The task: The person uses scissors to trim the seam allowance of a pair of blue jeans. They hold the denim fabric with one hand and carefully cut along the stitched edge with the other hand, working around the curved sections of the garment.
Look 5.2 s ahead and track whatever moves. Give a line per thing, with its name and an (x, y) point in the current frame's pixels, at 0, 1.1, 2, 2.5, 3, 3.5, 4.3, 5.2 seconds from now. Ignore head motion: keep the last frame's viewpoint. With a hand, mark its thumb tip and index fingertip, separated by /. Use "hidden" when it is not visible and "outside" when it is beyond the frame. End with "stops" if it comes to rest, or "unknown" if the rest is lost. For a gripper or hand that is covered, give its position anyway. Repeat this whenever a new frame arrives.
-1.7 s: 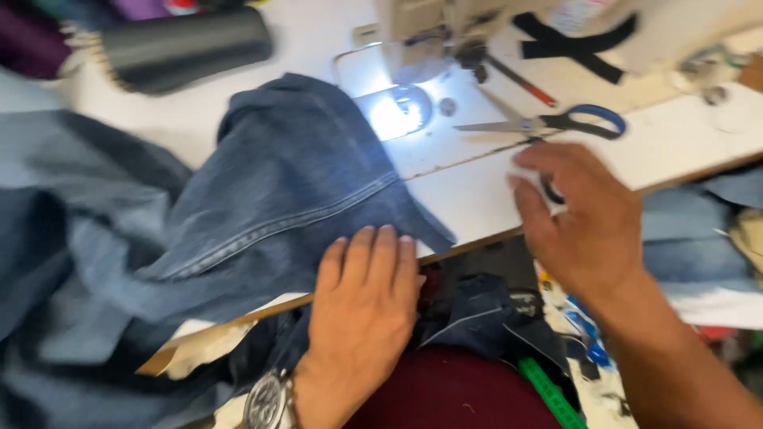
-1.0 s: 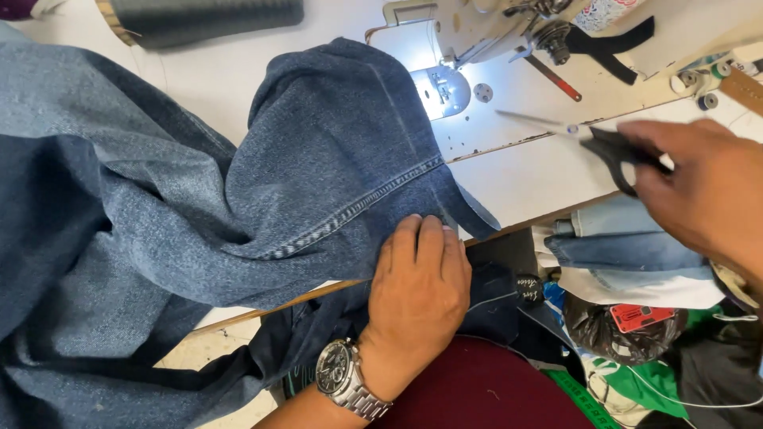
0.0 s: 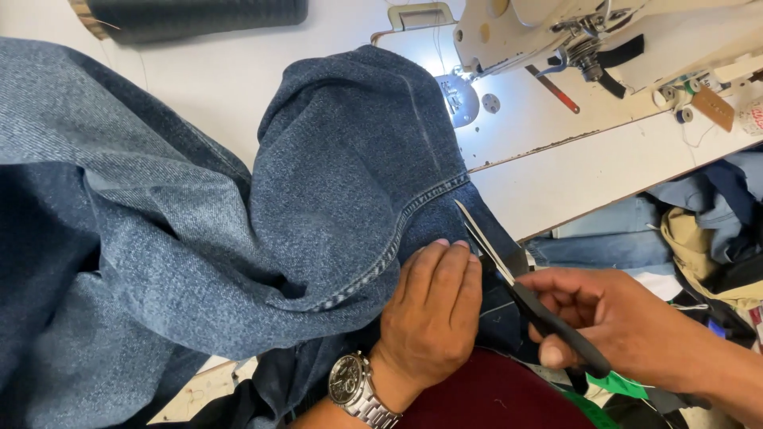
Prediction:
blue jeans: (221, 220) (214, 219) (230, 224) (232, 227) (241, 232) (254, 233) (261, 229) (271, 227)
scissors with black and blue handles: (520, 292) (502, 276) (516, 282) (523, 280) (526, 309) (514, 287) (518, 294) (517, 294)
left hand: (472, 274)/(478, 259) (470, 286)/(480, 268) (477, 292)/(487, 281) (494, 287)/(499, 268) (503, 219)/(498, 215) (504, 239)/(506, 235) (509, 252)/(514, 242) (513, 251)/(518, 242)
right hand: (532, 349)/(507, 294) (501, 325)/(488, 277) (514, 332)/(503, 280) (522, 331)/(511, 280) (517, 364)/(514, 307) (501, 342)/(497, 285) (497, 344)/(500, 303) (500, 348)/(493, 288)

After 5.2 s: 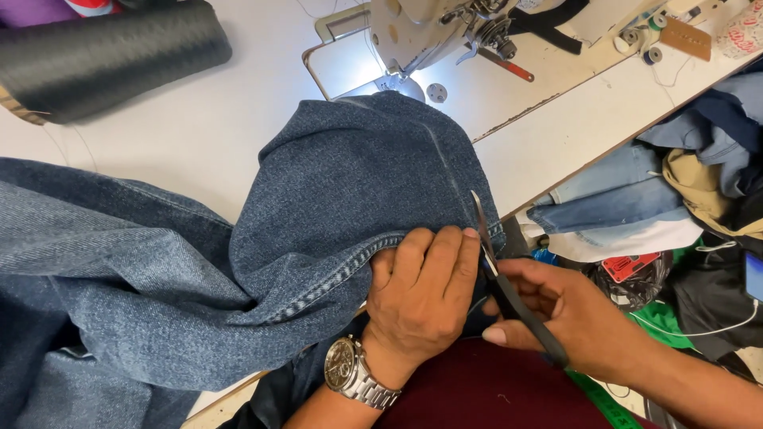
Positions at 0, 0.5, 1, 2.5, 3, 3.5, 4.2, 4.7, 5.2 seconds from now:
blue jeans: (221, 272) (219, 274) (218, 278) (238, 277) stops
scissors with black and blue handles: (497, 280) (501, 291) (505, 294) (505, 290) (503, 294) (504, 292) (510, 296) (512, 294) (514, 289)
left hand: (466, 246)/(473, 234) (464, 251)/(472, 235) (461, 250)/(471, 239) (485, 258)/(485, 244) (476, 251)/(479, 242) (479, 258)/(484, 244) (485, 262)/(489, 251) (489, 270)/(495, 264) (491, 278)/(496, 268)
right hand: (491, 336)/(481, 275) (488, 340)/(478, 281) (493, 341)/(480, 297) (488, 347)/(478, 291) (492, 338)/(478, 293) (496, 336)/(487, 307) (495, 347)/(488, 303) (493, 348)/(507, 319) (502, 338)/(509, 313)

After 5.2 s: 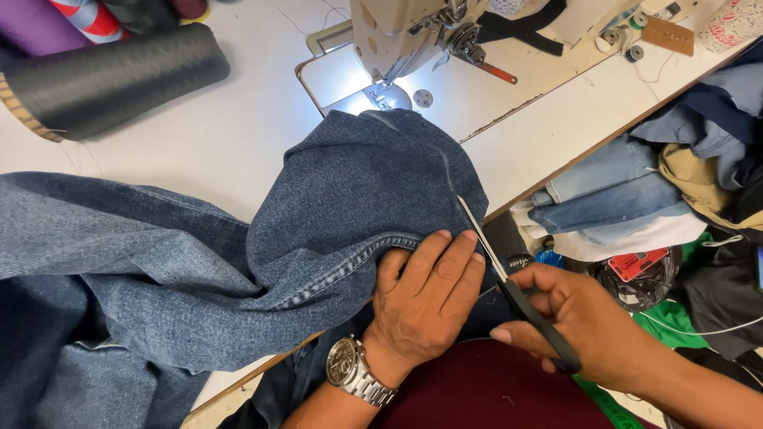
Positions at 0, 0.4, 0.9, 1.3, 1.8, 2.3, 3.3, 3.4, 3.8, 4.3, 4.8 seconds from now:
blue jeans: (232, 272) (234, 271) (238, 271) (240, 272) (242, 273) (173, 350) (241, 305) (241, 308) (239, 291) (205, 325) (206, 341)
scissors with black and blue handles: (507, 284) (507, 277) (506, 271) (505, 263) (506, 259) (505, 261) (493, 303) (494, 300) (506, 256) (508, 224) (510, 218)
left hand: (475, 269)/(481, 260) (476, 272)/(483, 267) (478, 276)/(485, 271) (480, 276)/(487, 273) (480, 280)/(485, 277) (421, 342)/(453, 336) (387, 186)/(397, 175) (392, 166)/(385, 167) (381, 53)/(380, 69) (364, 50)/(335, 72) (368, 113)/(387, 82)
right hand: (496, 332)/(503, 308) (498, 328)/(505, 299) (495, 320)/(503, 294) (494, 314)/(500, 284) (496, 314)/(502, 284) (502, 316)/(503, 277) (498, 348)/(489, 293) (497, 347)/(489, 295) (504, 307)/(504, 264) (520, 282)/(495, 239) (535, 278)/(492, 225)

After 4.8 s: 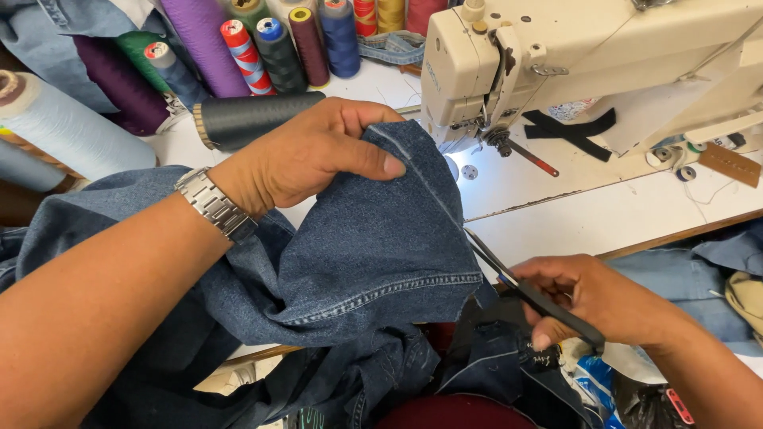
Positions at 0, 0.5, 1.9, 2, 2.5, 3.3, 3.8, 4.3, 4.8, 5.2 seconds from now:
blue jeans: (262, 274) (251, 282) (225, 298) (224, 299) (226, 301) stops
scissors with black and blue handles: (519, 286) (497, 272) (501, 265) (499, 262) (501, 258) (499, 256) (495, 254) (490, 249) (488, 241) (496, 248)
left hand: (399, 172)/(417, 156) (393, 193)/(417, 157) (391, 162)/(412, 152) (391, 164)/(415, 153) (396, 167)/(419, 156) (398, 172)/(426, 160) (406, 177)/(436, 162) (411, 187)/(432, 169) (413, 194)/(439, 165) (419, 199)/(446, 167)
right hand: (528, 345)/(504, 290) (499, 332)/(483, 274) (497, 320)/(491, 265) (496, 317)/(490, 260) (497, 314)/(495, 260) (494, 309)/(494, 260) (490, 306)/(491, 260) (484, 304)/(489, 256) (482, 299)/(486, 238) (491, 303)/(499, 256)

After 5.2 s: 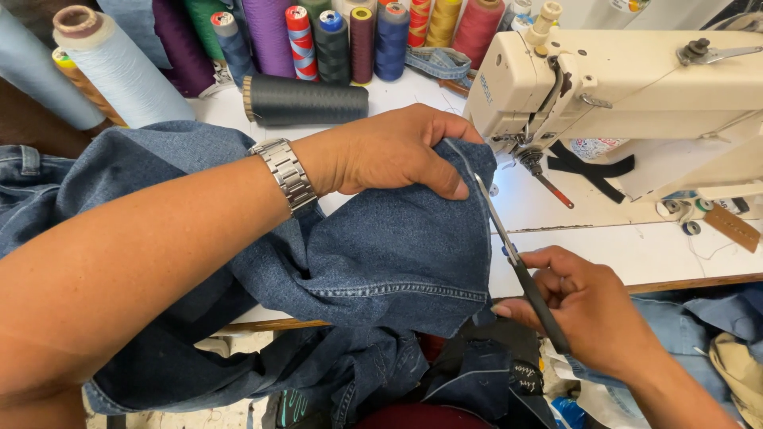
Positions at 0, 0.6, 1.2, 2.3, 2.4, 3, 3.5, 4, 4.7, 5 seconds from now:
blue jeans: (274, 256) (279, 252) (262, 272) (320, 263) (322, 274) (365, 264) (390, 279) (388, 304) (261, 251) (242, 273)
scissors with black and blue handles: (516, 261) (565, 228) (533, 216) (549, 217) stops
left hand: (463, 195)/(492, 172) (456, 189)/(467, 177) (461, 176)/(417, 164) (494, 290)/(480, 222) (467, 272)/(446, 219) (516, 250)/(521, 250) (540, 296)/(519, 258) (623, 248)/(601, 217) (503, 344)/(448, 308) (466, 274)/(432, 265)
right hand: (502, 314)/(515, 271) (561, 278)/(587, 237) (565, 248)/(566, 216) (641, 267)/(630, 272) (610, 310)/(610, 308) (636, 351)/(619, 332) (640, 387)/(613, 392) (569, 277)/(565, 297) (523, 294)/(513, 261) (512, 265)/(506, 216)

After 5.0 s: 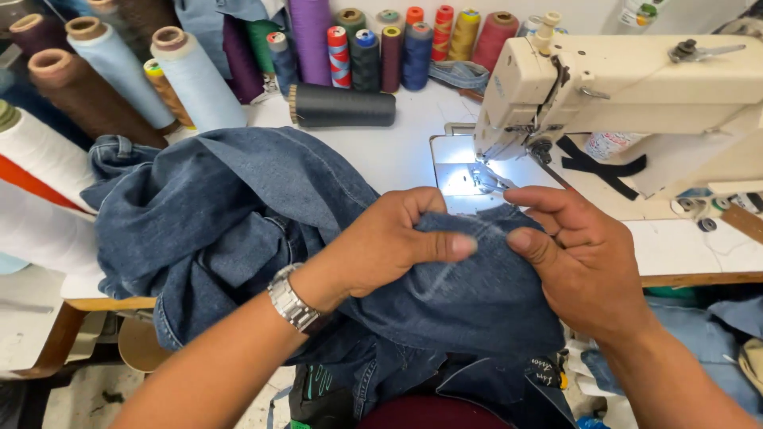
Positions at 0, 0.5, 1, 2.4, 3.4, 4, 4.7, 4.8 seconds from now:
blue jeans: (286, 232) (304, 246) (323, 277) (295, 318) (306, 324) (310, 319) stops
scissors with black and blue handles: (498, 185) (498, 185) (537, 206) (575, 421) (578, 408) (548, 373) stops
left hand: (470, 237)/(442, 233) (451, 235)/(433, 242) (469, 220)/(456, 222) (462, 255)/(446, 259) (460, 260)/(441, 264) (465, 261)/(446, 265) (465, 261)/(446, 268) (467, 263)/(447, 275)
right hand: (512, 235)/(507, 196) (513, 287)/(503, 215) (593, 230)/(583, 210) outside/(571, 404) outside/(563, 409) outside/(540, 365) outside/(549, 380) outside/(546, 374)

